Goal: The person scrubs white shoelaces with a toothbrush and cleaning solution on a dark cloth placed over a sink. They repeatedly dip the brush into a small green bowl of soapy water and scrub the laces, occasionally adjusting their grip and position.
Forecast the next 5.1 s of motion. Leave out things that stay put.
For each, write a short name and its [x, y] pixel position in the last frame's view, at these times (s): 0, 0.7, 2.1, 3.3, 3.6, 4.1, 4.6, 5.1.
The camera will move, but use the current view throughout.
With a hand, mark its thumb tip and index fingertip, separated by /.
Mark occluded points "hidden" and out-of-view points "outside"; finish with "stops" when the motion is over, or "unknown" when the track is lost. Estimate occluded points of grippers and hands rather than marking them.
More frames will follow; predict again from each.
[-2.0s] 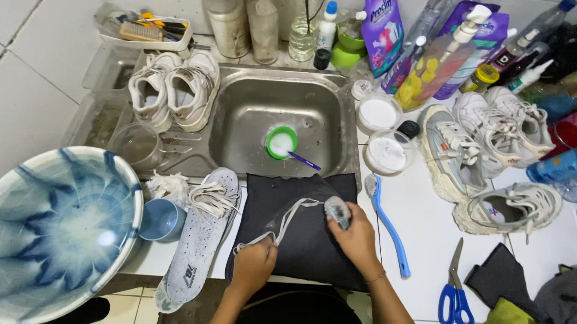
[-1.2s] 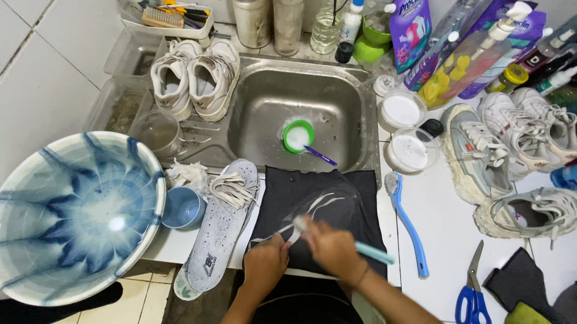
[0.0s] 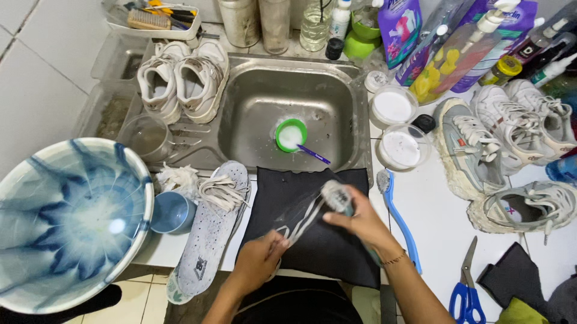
teal-handled scrub brush: [352, 221] [338, 234] [355, 233] [366, 221] [364, 226] [361, 214] [358, 220] [343, 237]
left hand: [286, 244]/[281, 249] [287, 210]/[286, 219] [278, 239]/[271, 250] [276, 241]/[271, 252] stops
right hand: [324, 219]/[328, 190] [309, 243]/[295, 211] [314, 221]/[327, 234] [328, 200]/[330, 186] [334, 208]/[332, 195] [322, 198]/[325, 181] [324, 200]/[325, 185] [308, 225]/[301, 209]

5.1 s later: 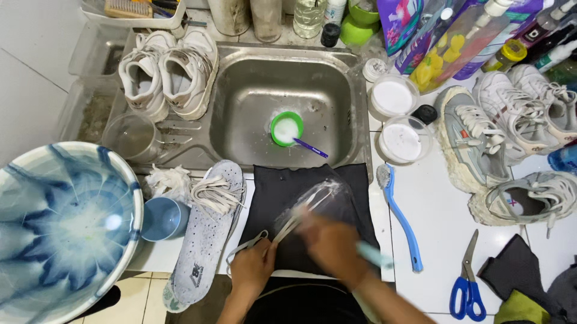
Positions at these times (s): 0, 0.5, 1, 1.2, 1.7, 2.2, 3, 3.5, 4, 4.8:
teal-handled scrub brush: [344, 239] [330, 255] [340, 242] [365, 221] [335, 237] [329, 247] [365, 221] [365, 216] [333, 239] [333, 240]
right hand: [307, 227]/[299, 210] [284, 252]/[281, 231] [299, 231]/[299, 210] [328, 200]/[327, 183] [294, 231]/[293, 209] [289, 239]/[283, 217] [321, 203]/[321, 180] [328, 189]/[333, 175] [283, 223]/[304, 247] [284, 224]/[296, 241]

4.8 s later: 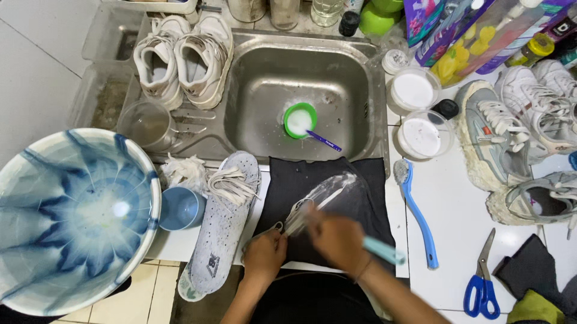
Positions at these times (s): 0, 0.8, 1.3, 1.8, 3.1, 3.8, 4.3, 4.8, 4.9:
teal-handled scrub brush: [352, 235] [346, 235] [373, 216] [348, 244] [353, 219] [335, 228] [335, 230] [333, 235] [347, 219]
left hand: [283, 236]/[279, 248] [283, 237]/[278, 249] [285, 235]/[279, 246] [286, 236]/[277, 252] [282, 238]/[278, 253] [282, 240]/[280, 251] [281, 239]/[280, 251] [277, 246]/[276, 257] [277, 246]/[276, 252]
right hand: [303, 217]/[314, 234] [301, 222]/[297, 207] [329, 196]/[335, 177] [332, 205]/[328, 214] [332, 199]/[338, 191] [323, 212]/[313, 198] [311, 214]/[321, 207] [309, 215]/[314, 209] [326, 199]/[336, 189]

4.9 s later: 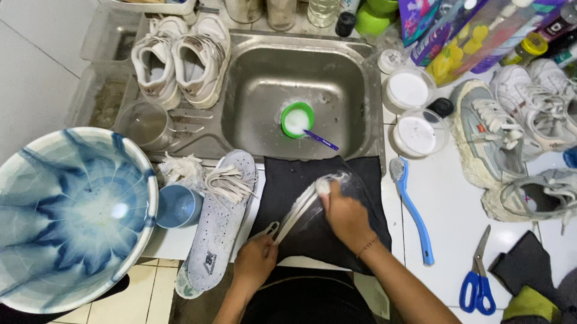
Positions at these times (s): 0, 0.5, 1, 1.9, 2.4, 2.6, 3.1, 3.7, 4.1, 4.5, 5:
teal-handled scrub brush: [343, 217] [368, 199] [345, 208] [333, 243] [334, 231] [322, 239] [378, 212] [351, 201] [332, 243] [354, 214] [359, 214]
left hand: [275, 244]/[274, 250] [274, 243]/[275, 254] [283, 251]/[285, 246] [287, 242]/[281, 236] [276, 240]/[279, 244] [275, 240]/[277, 247] [277, 239]/[280, 243] [278, 245]/[281, 238] [284, 243]/[284, 238] [281, 243]/[281, 243] [280, 245]/[279, 248]
right hand: [322, 197]/[333, 188] [347, 179]/[358, 175] [323, 186]/[341, 176] [314, 224]/[315, 211] [312, 214]/[319, 204] [301, 224]/[301, 209] [354, 174]/[385, 166] [336, 182]/[352, 165] [313, 225]/[319, 212] [331, 195]/[344, 181] [342, 197]/[350, 179]

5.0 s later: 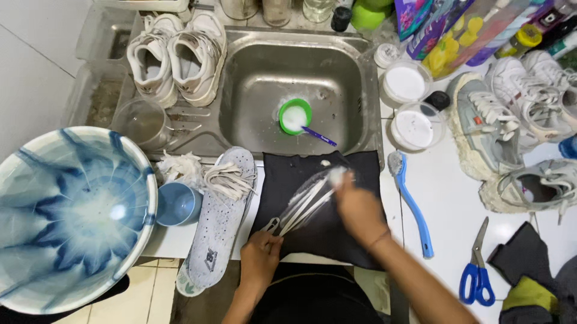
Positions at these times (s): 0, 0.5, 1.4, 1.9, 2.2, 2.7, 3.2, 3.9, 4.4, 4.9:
teal-handled scrub brush: [358, 208] [342, 222] [316, 247] [314, 254] [346, 220] [344, 221] [317, 244] [359, 211] [323, 230] [383, 195]
white shoelaces: [300, 208] [300, 210] [311, 205] [310, 206] [300, 214] [299, 212] [302, 207] [300, 212] [294, 231] [327, 211]
left hand: [279, 240]/[278, 244] [277, 246]/[273, 254] [276, 246]/[274, 251] [275, 245]/[270, 256] [277, 243]/[277, 249] [273, 249]/[273, 254] [268, 252]/[272, 254] [269, 252]/[271, 257] [282, 241]/[280, 241] [313, 231]/[312, 219]
right hand: [340, 191]/[348, 174] [323, 208]/[324, 194] [293, 232]/[299, 224] [289, 241]/[291, 225] [324, 202]/[334, 193] [331, 210]/[320, 195] [294, 236]/[293, 216] [337, 197]/[346, 180] [301, 237]/[302, 195] [359, 195]/[352, 166]

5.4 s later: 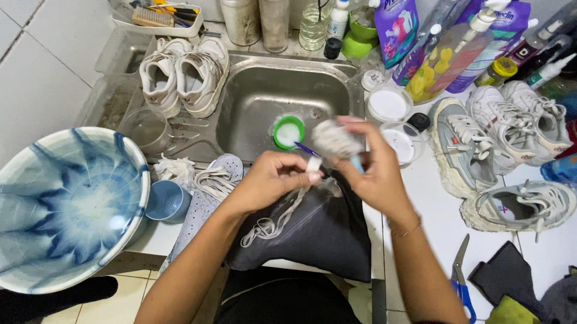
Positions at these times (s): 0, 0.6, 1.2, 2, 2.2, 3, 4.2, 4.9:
teal-handled scrub brush: [353, 159] [338, 207] [351, 177] [334, 209] [299, 241] [310, 219] [273, 255] [324, 206]
white shoelaces: [288, 209] [288, 194] [282, 205] [288, 205] [300, 196] [283, 206] [291, 201] [284, 209]
left hand: [318, 180]/[317, 178] [299, 175]/[284, 170] [293, 173]/[314, 190] [265, 226]/[265, 235] [254, 237]/[255, 238] [246, 248]/[241, 246] stops
right hand: [333, 159]/[342, 129] [314, 189]/[313, 198] [332, 174]/[326, 170] [315, 204]/[326, 186] [279, 226]/[285, 214] [309, 214]/[298, 192] [248, 243]/[257, 234] [304, 190]/[315, 185]

